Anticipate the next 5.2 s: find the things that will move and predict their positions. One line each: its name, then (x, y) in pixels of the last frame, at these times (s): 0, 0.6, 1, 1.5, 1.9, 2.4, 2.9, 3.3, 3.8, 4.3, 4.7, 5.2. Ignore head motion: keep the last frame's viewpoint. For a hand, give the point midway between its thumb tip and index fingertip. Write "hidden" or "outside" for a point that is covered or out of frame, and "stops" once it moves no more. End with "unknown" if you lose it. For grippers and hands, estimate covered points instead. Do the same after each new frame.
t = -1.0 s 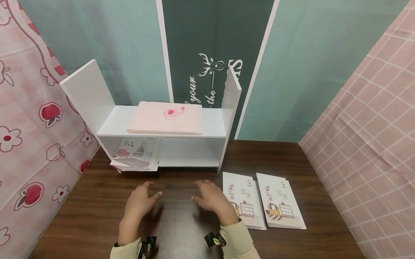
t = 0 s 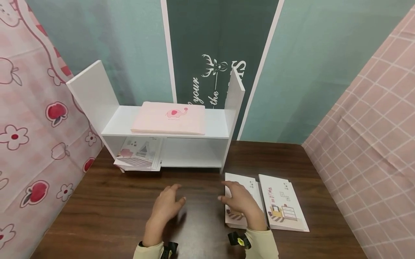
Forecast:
stack of white illustrated notebooks: (246, 199) (246, 199) (246, 199) (246, 199) (245, 201) (243, 200) (238, 199) (234, 198) (229, 197) stops
left hand: (186, 194) (205, 200) (216, 205) (228, 211) (231, 210) (230, 212) (227, 211) (221, 210) (218, 209) stops
right hand: (224, 193) (241, 196) (250, 199) (257, 204) (258, 206) (256, 213) (255, 215) (251, 209) stops

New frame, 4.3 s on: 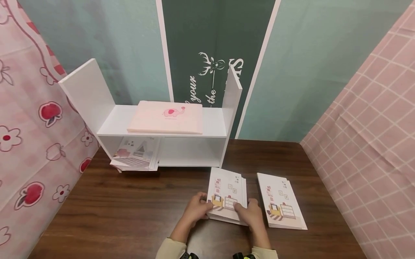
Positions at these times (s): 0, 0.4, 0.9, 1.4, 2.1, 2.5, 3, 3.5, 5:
stack of white illustrated notebooks: (227, 195) (227, 194) (227, 195) (222, 193) (213, 189) (206, 187) (194, 184) (185, 178) (173, 159)
left hand: (215, 204) (214, 206) (214, 207) (210, 206) (197, 204) (190, 202) (178, 200) (168, 195) (156, 175)
right hand: (249, 205) (246, 206) (247, 206) (246, 207) (237, 207) (231, 210) (220, 205) (210, 201) (198, 178)

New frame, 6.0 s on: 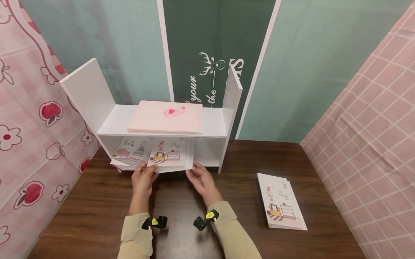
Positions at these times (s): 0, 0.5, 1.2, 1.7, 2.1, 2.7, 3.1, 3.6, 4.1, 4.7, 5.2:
left hand: (155, 164) (154, 163) (153, 165) (157, 172) (163, 178) (177, 190) (189, 194) (204, 197) (216, 201) (228, 206) (239, 209)
right hand: (196, 166) (194, 168) (194, 172) (193, 181) (196, 192) (206, 194) (217, 196) (229, 199) (238, 201) (255, 201) (267, 201)

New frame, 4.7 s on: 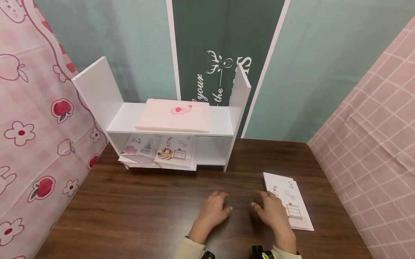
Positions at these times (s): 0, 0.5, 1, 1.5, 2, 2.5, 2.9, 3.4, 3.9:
stack of white illustrated notebooks: (288, 201) (288, 201) (288, 201) (286, 201) (286, 201) (284, 200) (282, 200) (279, 201) (279, 196)
left hand: (234, 205) (245, 208) (259, 210) (271, 210) (275, 210) (278, 216) (275, 210) (271, 206) (268, 206)
right hand: (261, 200) (273, 201) (287, 202) (299, 206) (307, 213) (304, 213) (302, 213) (304, 215) (306, 212)

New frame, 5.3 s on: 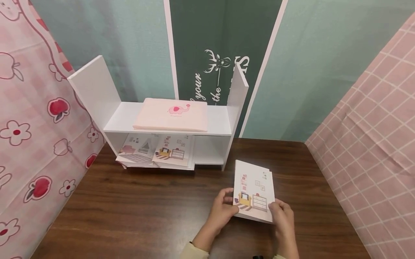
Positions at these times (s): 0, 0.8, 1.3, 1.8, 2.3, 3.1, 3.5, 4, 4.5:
stack of white illustrated notebooks: (254, 191) (236, 189) (225, 186) (213, 184) (205, 180) (204, 165) (206, 157) (206, 150) hidden
left hand: (240, 202) (221, 200) (208, 200) (195, 197) (185, 193) (186, 180) (189, 171) (193, 160) unknown
right hand: (279, 205) (260, 202) (249, 198) (237, 199) (230, 197) (229, 185) (231, 174) (229, 166) unknown

